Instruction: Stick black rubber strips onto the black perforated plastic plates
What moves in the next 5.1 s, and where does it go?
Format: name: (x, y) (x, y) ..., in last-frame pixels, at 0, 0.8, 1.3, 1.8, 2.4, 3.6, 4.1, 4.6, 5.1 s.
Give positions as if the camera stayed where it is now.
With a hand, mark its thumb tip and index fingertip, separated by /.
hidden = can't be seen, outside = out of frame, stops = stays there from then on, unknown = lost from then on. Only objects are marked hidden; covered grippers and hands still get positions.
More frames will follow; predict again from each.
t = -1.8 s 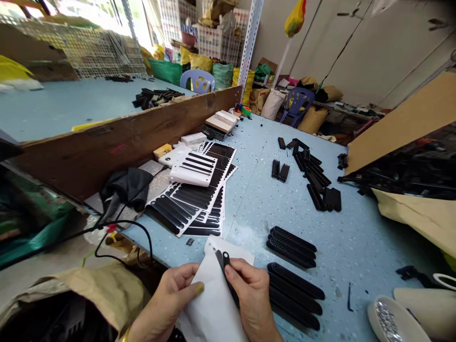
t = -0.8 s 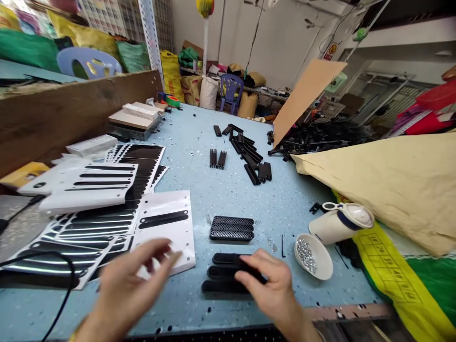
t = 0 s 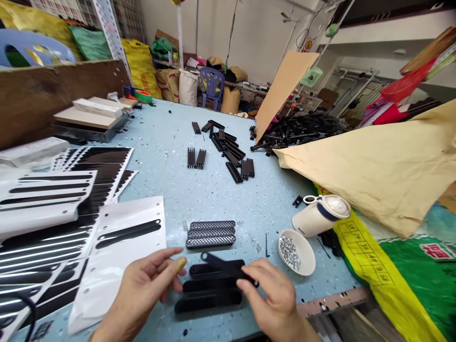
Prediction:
black rubber strip: (228, 268) (215, 245) (207, 247) (207, 248) (207, 246) (211, 245) (213, 244) (211, 249) (214, 252)
black perforated plastic plate: (211, 242) (209, 252) (209, 254) (208, 254) (209, 252) (211, 251) (214, 249) (211, 252) (215, 253)
left hand: (186, 260)/(186, 256) (189, 257)/(193, 251) (189, 256)/(194, 254) (189, 256)/(193, 254) (190, 254)/(193, 247) (198, 246)/(196, 250) stops
right hand: (245, 280)/(237, 274) (232, 250)/(226, 246) (226, 251)/(219, 248) (225, 252)/(220, 250) (224, 251)/(220, 249) (226, 252)/(221, 244) (236, 241)/(227, 239) (229, 247)/(232, 251) (237, 250)/(233, 244)

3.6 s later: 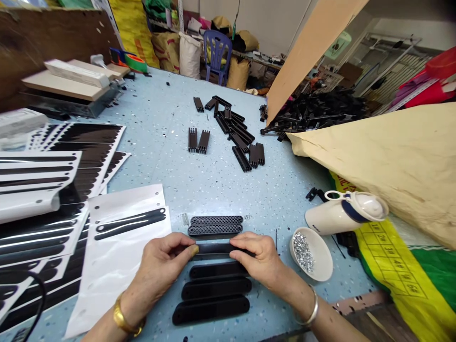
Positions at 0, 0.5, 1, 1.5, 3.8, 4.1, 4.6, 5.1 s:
white backing sheet: (123, 249) (123, 249) (123, 249) (123, 249) outside outside outside outside
black rubber strip: (130, 219) (130, 219) (130, 219) (130, 219) outside outside outside outside
left hand: (199, 246)/(197, 249) (198, 246)/(197, 249) (198, 248)/(196, 251) (196, 248)/(195, 252) outside unknown
right hand: (232, 252)/(226, 243) (244, 242)/(233, 238) (234, 245)/(238, 250) (245, 251)/(240, 243) outside outside outside outside

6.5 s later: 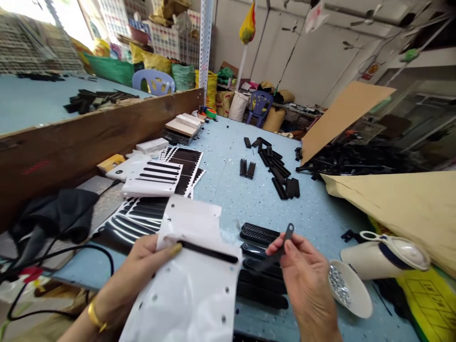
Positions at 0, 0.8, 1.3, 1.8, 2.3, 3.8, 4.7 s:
white backing sheet: (191, 280) (212, 218) stops
black rubber strip: (256, 252) (256, 252) (256, 252) (260, 251) (269, 256) (257, 257) (257, 257)
black rubber strip: (276, 253) (268, 276) (294, 269) (290, 247) (294, 247) (280, 247) (262, 241)
black perforated plastic plate: (256, 254) (256, 254) (256, 254) (260, 253) (269, 257) (257, 258) (257, 258)
left hand: (185, 247)/(185, 252) (262, 264)/(253, 285) (251, 246)/(246, 247) (251, 252)/(250, 241) (271, 256)/(274, 256) (247, 238)/(249, 234) (245, 238)/(248, 238)
right hand: (284, 243)/(282, 236) (271, 285)/(268, 273) (301, 280)/(297, 272) (292, 254)/(286, 250) (297, 261)/(291, 259) (286, 251)/(283, 249) (273, 247)/(269, 241)

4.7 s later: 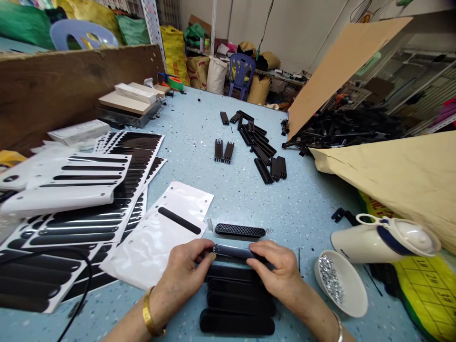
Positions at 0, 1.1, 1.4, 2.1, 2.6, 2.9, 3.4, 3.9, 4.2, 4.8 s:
right hand: (251, 257)/(246, 250) (249, 258)/(245, 251) (251, 258)/(247, 251) (250, 258)/(245, 253) (250, 257)/(246, 252) (249, 258)/(245, 253) (249, 258)/(246, 249) (252, 259)/(248, 247) (255, 258)/(247, 247) (259, 250)/(260, 253)

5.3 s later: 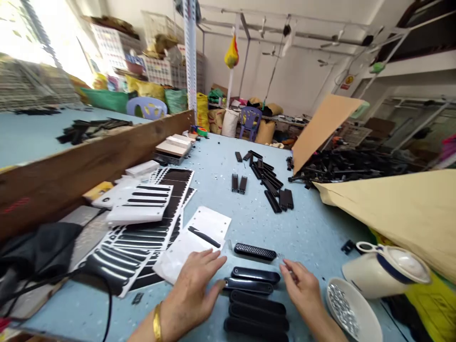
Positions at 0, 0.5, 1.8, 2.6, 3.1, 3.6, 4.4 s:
white backing sheet: (192, 243) (181, 219) (158, 200) stops
black rubber strip: hidden hidden (138, 317) outside outside outside outside
long sheet of black rubber strips: (146, 230) (146, 230) (170, 238) (177, 259) (178, 262) (175, 261) (167, 251)
left hand: (217, 281)/(226, 257) (156, 232)/(173, 225) (128, 329)/(140, 308) outside outside outside unknown
right hand: (283, 266)/(281, 263) (182, 324)/(178, 326) (157, 280)/(164, 261) outside outside (139, 338)/outside outside

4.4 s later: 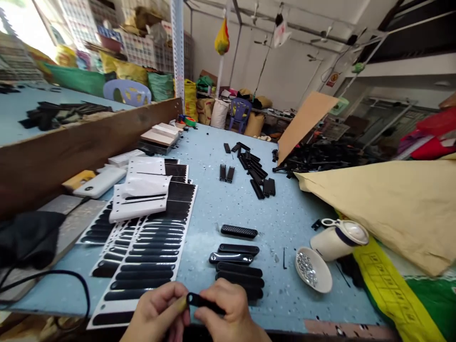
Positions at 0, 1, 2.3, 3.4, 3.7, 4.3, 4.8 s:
black rubber strip: (206, 303) (264, 232) (238, 227) stops
right hand: (196, 311)/(194, 301) (272, 244)/(268, 241) (248, 229)/(244, 226) (246, 231)/(242, 230) stops

